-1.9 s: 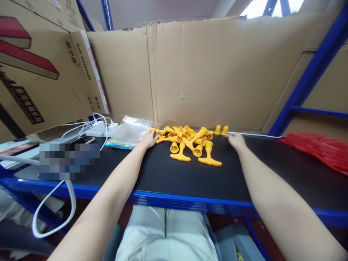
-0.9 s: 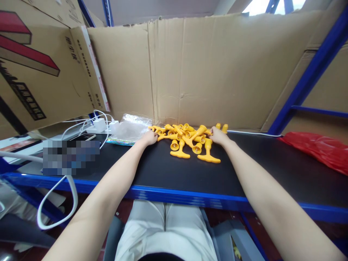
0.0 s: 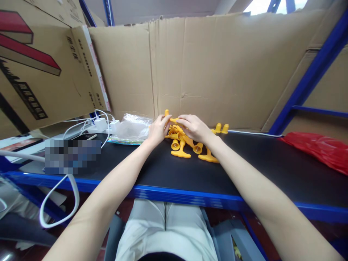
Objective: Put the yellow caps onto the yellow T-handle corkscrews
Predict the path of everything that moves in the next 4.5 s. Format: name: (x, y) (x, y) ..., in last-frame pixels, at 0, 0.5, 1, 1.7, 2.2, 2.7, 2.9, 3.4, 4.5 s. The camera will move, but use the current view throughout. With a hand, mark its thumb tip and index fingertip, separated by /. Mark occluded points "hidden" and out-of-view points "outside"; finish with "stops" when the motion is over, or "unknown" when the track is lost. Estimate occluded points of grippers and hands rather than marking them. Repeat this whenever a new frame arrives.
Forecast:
yellow T-handle corkscrew: (169, 118) (171, 124) (173, 127) (174, 128) (174, 129) (175, 130) (175, 130) (175, 131) (171, 130)
yellow corkscrew cap: (181, 121) (184, 125) (183, 127) (184, 127) (184, 127) (187, 128) (185, 129) (187, 128) (188, 129)
left hand: (171, 123)/(172, 115) (172, 128)/(172, 122) (173, 131)/(173, 125) (174, 132)/(175, 131) (174, 133)/(175, 130) (176, 133)/(174, 133) (175, 133)/(173, 133) (176, 134)/(175, 132) (171, 134)/(171, 130)
right hand: (182, 125)/(175, 122) (185, 126)/(184, 124) (184, 129)/(184, 128) (186, 130)/(185, 128) (187, 130)/(186, 130) stops

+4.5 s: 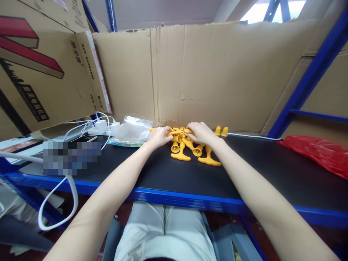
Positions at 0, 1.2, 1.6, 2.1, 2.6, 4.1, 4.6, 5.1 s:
yellow T-handle corkscrew: (171, 133) (169, 132) (169, 132) (159, 124) (158, 123) (154, 130) hidden hidden
yellow corkscrew cap: (188, 131) (236, 137) (234, 135) (233, 133) stops
left hand: (171, 136)/(171, 132) (169, 136)/(169, 134) (169, 135)/(168, 133) (159, 129)/(162, 126) (160, 127)/(160, 123) (158, 134)/(159, 133) (158, 130)/(158, 127) (164, 126)/(166, 125)
right hand: (187, 134)/(187, 131) (229, 141)/(240, 140) (229, 140)/(231, 140) (227, 139)/(229, 138) (226, 137)/(229, 137) (220, 134)/(221, 136) (204, 140)/(208, 143) (207, 140)/(212, 140)

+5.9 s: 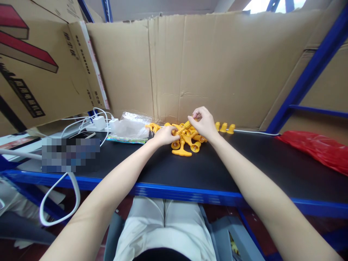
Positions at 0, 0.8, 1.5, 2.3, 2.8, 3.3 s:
yellow T-handle corkscrew: (177, 132) (174, 124) (173, 125) (154, 120) (154, 119) (156, 120)
yellow corkscrew cap: (188, 124) (186, 125) (190, 122) (220, 131) (218, 129) (216, 129)
left hand: (178, 135)/(177, 131) (175, 128)/(176, 123) (173, 127)/(173, 122) (158, 124)/(158, 121) (158, 123)/(157, 122) (158, 127)/(158, 121)
right hand: (190, 117)/(194, 118) (188, 126)/(187, 124) (193, 122)/(189, 121) (220, 137)/(222, 137) (218, 136)/(218, 135) (218, 136)/(218, 135)

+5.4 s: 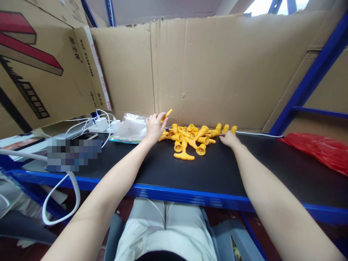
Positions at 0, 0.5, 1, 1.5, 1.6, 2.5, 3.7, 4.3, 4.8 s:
yellow T-handle corkscrew: (166, 116) (182, 116) (171, 116) (172, 123) (172, 123) (174, 128) (174, 127) (173, 126) (165, 123)
yellow corkscrew cap: hidden (184, 125) (186, 122) (185, 127) (185, 126) (186, 128) (185, 129) (197, 121) (229, 131)
left hand: (167, 119)/(165, 116) (183, 125)/(181, 119) (175, 121)/(176, 118) (175, 127)/(174, 125) (176, 127)/(175, 125) (177, 127)/(172, 133) (177, 126)/(170, 132) (176, 127)/(167, 130) (169, 124)/(166, 129)
right hand: (220, 135)/(219, 133) (188, 112)/(183, 122) (182, 120)/(182, 121) (185, 130)/(183, 127) (186, 129)/(184, 126) (184, 128)/(185, 129) (183, 132)/(181, 128) (196, 124)/(196, 119) (227, 131)/(230, 131)

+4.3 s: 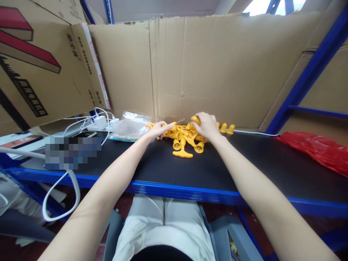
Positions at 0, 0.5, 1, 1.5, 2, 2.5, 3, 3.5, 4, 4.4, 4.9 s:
yellow T-handle corkscrew: (171, 125) (164, 121) (162, 120) (158, 124) (158, 122) (159, 122) (156, 126) (156, 126) hidden hidden hidden
yellow corkscrew cap: (195, 120) (226, 130) (227, 131) (223, 129) stops
yellow T-handle corkscrew: hidden hidden hidden hidden hidden hidden (164, 135) (165, 135) (166, 122) (170, 122) (172, 125)
yellow corkscrew cap: hidden hidden hidden hidden hidden hidden (175, 136) (175, 135) (180, 125) (184, 127) (184, 128)
left hand: (174, 125)/(166, 129) (168, 123)/(165, 127) (165, 123)/(162, 128) (161, 124)/(160, 126) (159, 122)/(160, 121) (161, 129)/(162, 123) (161, 133)/(159, 129) (163, 139)/(166, 138) (167, 125)/(169, 122) (171, 126)/(171, 123) (170, 129)/(170, 126)
right hand: (194, 122)/(194, 118) (224, 130)/(228, 130) (225, 137)/(226, 135) (220, 137)/(220, 135) (217, 135)/(219, 134) (216, 136)/(218, 134) (216, 136)/(217, 134) (216, 136)/(217, 135) (216, 116)/(213, 117) (182, 122)/(183, 129) (181, 131)/(182, 129)

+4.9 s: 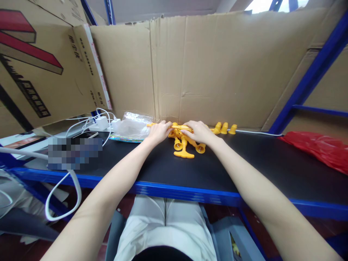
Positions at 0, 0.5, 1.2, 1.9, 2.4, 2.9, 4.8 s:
yellow T-handle corkscrew: (173, 125) (174, 125) (174, 125) (175, 127) (174, 127) (174, 127) (162, 124)
yellow corkscrew cap: (185, 128) (185, 127) (185, 127) (184, 127) (185, 128) (185, 126) (232, 132)
left hand: (171, 129)/(172, 126) (172, 129)/(172, 127) (172, 129)/(171, 127) (174, 132)/(171, 132) (173, 131)/(171, 131) (173, 131)/(171, 131) (163, 130)/(166, 126)
right hand: (183, 131)/(183, 129) (184, 128)/(183, 126) (183, 129)/(183, 128) (183, 129)/(183, 125) (185, 129)/(184, 126) (186, 128)/(182, 125) (234, 132)/(234, 134)

